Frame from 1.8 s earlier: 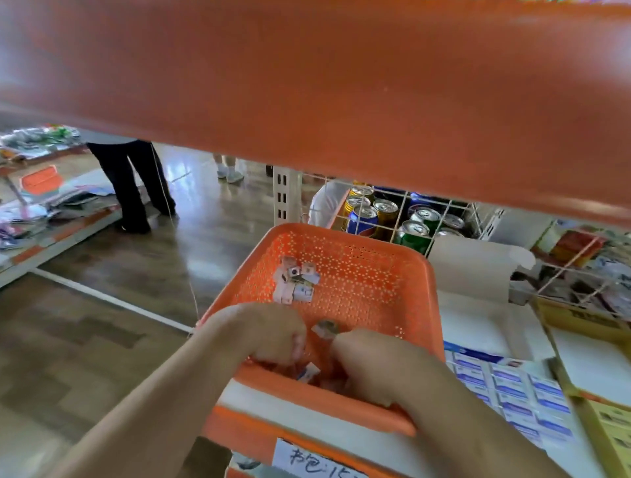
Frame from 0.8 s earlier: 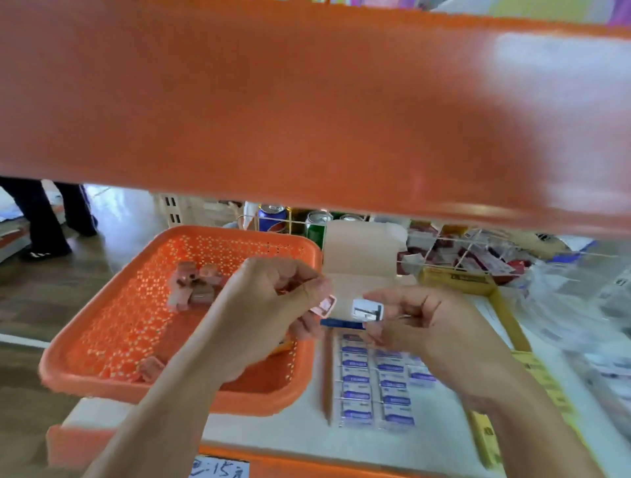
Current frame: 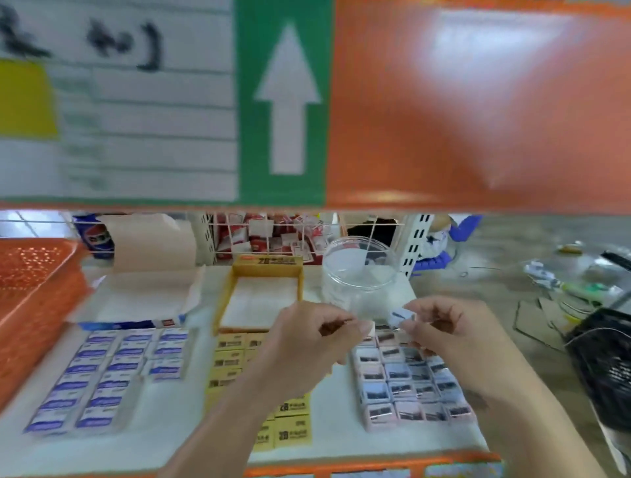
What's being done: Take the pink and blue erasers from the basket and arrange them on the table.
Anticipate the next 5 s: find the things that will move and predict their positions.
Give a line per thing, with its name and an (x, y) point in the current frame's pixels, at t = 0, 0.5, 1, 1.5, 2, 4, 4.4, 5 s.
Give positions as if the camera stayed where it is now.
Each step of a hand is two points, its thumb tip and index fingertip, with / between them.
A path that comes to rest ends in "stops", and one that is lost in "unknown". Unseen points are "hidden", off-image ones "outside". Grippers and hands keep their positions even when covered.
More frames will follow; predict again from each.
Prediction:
pink pencil sharpener: (366, 326) (382, 318) (386, 322) (416, 331) (410, 336) hidden hidden hidden
pink pencil sharpener: hidden hidden hidden hidden hidden outside outside (4, 325)
left hand: (367, 320)/(350, 349) (377, 306)/(384, 314) (376, 311)/(383, 307) (397, 311)/(398, 316) (375, 322)/(369, 309) outside outside outside
right hand: (398, 321)/(393, 314) (411, 325)/(404, 311) (407, 324)/(400, 303) (411, 343)/(420, 339) (407, 342)/(408, 329) outside outside (51, 299)/(12, 303)

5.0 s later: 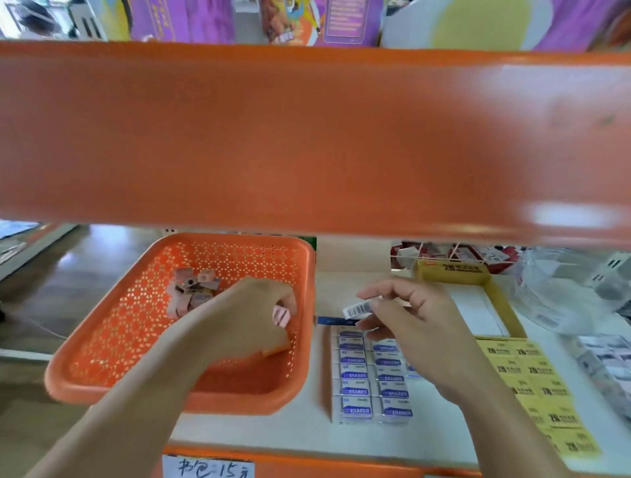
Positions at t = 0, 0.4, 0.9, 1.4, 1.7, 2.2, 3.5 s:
pink pencil sharpener: (281, 315) (444, 320) (524, 347) (431, 345) (388, 353) (386, 354) outside
white and blue eraser: (360, 309) (500, 333) (613, 353) (565, 371) (456, 357) (434, 366) (486, 369)
left hand: (296, 324)/(307, 309) (444, 331)/(457, 312) (530, 357)/(542, 347) (435, 355)/(454, 345) (393, 359)/(398, 336) (392, 358)/(393, 344) outside
right hand: (372, 298)/(354, 300) (494, 331)/(507, 329) (585, 324)/(579, 314) (514, 330)/(514, 324) (435, 346)/(420, 334) (419, 359)/(400, 351) outside

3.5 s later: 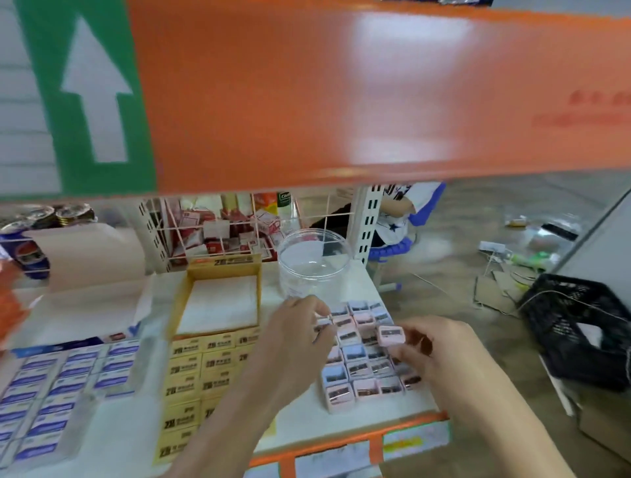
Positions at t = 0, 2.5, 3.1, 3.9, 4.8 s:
white pencil sharpener: hidden outside outside (124, 360) (360, 356)
light blue pencil sharpener: hidden hidden outside (212, 343) (389, 352)
left hand: (338, 316)/(337, 309) outside outside (145, 359)/(156, 330) (376, 353)/(372, 323)
right hand: (387, 347)/(386, 349) outside outside (200, 362)/(191, 343) (389, 365)/(377, 351)

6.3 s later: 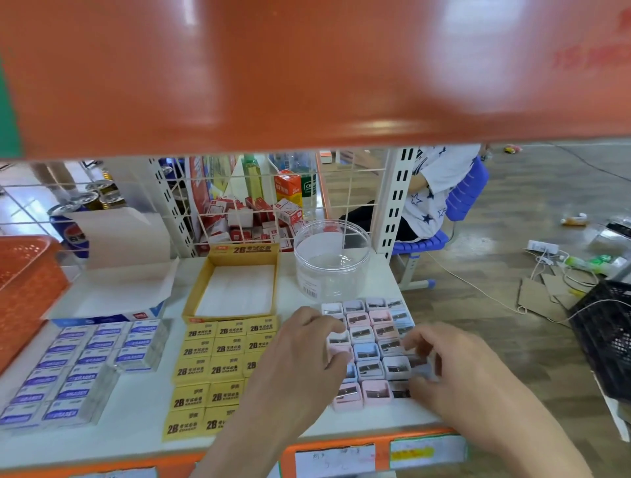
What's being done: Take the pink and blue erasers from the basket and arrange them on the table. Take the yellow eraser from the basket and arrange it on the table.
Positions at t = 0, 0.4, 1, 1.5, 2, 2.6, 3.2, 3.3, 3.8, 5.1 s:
yellow 2B eraser: outside outside outside outside outside outside (8, 296) (47, 297) (228, 362) (225, 391)
yellow 2B eraser: hidden outside outside outside outside outside outside outside (183, 362) (179, 410)
left hand: (354, 336)/(353, 312) (235, 332)/(223, 276) outside outside outside outside outside outside (166, 341)/(192, 332) (198, 440)/(201, 380)
right hand: (405, 371)/(397, 351) (251, 331)/(246, 281) outside outside outside outside outside (33, 313)/(29, 287) (224, 376)/(211, 366) (212, 400)/(213, 378)

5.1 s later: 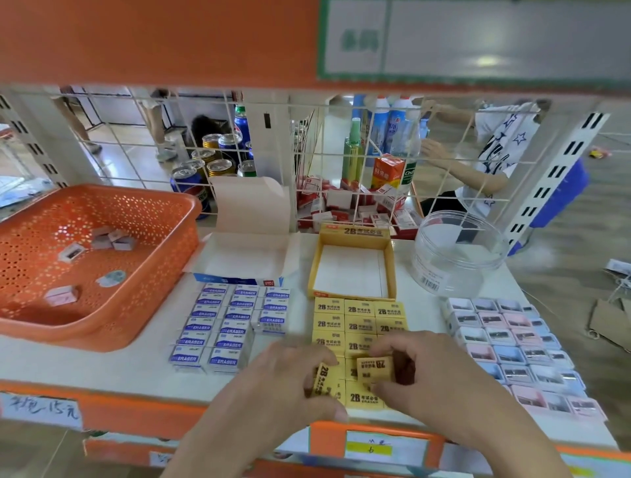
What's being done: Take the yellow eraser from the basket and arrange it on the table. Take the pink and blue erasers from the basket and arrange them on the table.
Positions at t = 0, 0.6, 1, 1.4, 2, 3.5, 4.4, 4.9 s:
yellow 2B eraser: (375, 370) (371, 374) (358, 367) (364, 368) (360, 365) hidden hidden hidden
yellow 2B eraser: (326, 378) (323, 381) (325, 373) (326, 370) (327, 365) hidden hidden hidden
white pencil sharpener: (72, 253) (72, 253) (72, 253) (72, 253) (72, 253) hidden (225, 259) (460, 337)
light blue pencil sharpener: (124, 242) (124, 242) (124, 242) (124, 242) (124, 242) hidden (275, 255) (516, 344)
left hand: (359, 411)/(343, 354) (346, 401)/(306, 372) (341, 387)/(322, 362) (342, 382)/(317, 361) (342, 372)/(321, 353) (59, 272)/(80, 263) (215, 265)/(223, 247) (479, 342)/(477, 311)
right hand: (364, 375)/(361, 354) (371, 371)/(355, 363) (350, 370)/(354, 364) (354, 368)/(352, 352) (355, 370)/(348, 360) (116, 258)/(114, 253) (243, 257)/(235, 241) (506, 358)/(500, 347)

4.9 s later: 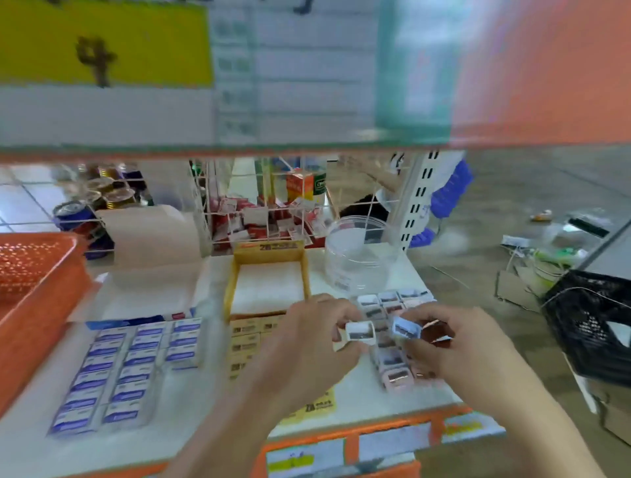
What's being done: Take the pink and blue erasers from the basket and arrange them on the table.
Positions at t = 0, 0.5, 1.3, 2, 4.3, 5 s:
white pencil sharpener: (360, 332) (429, 338) (447, 349) (488, 359) hidden hidden
light blue pencil sharpener: (405, 328) (465, 337) (473, 350) hidden hidden hidden
left hand: (371, 334)/(368, 305) (430, 335)/(424, 313) (448, 353)/(440, 322) (474, 364)/(460, 339) outside outside
right hand: (398, 343)/(388, 335) (452, 353)/(455, 347) (456, 370)/(456, 351) (481, 378)/(478, 365) outside unknown

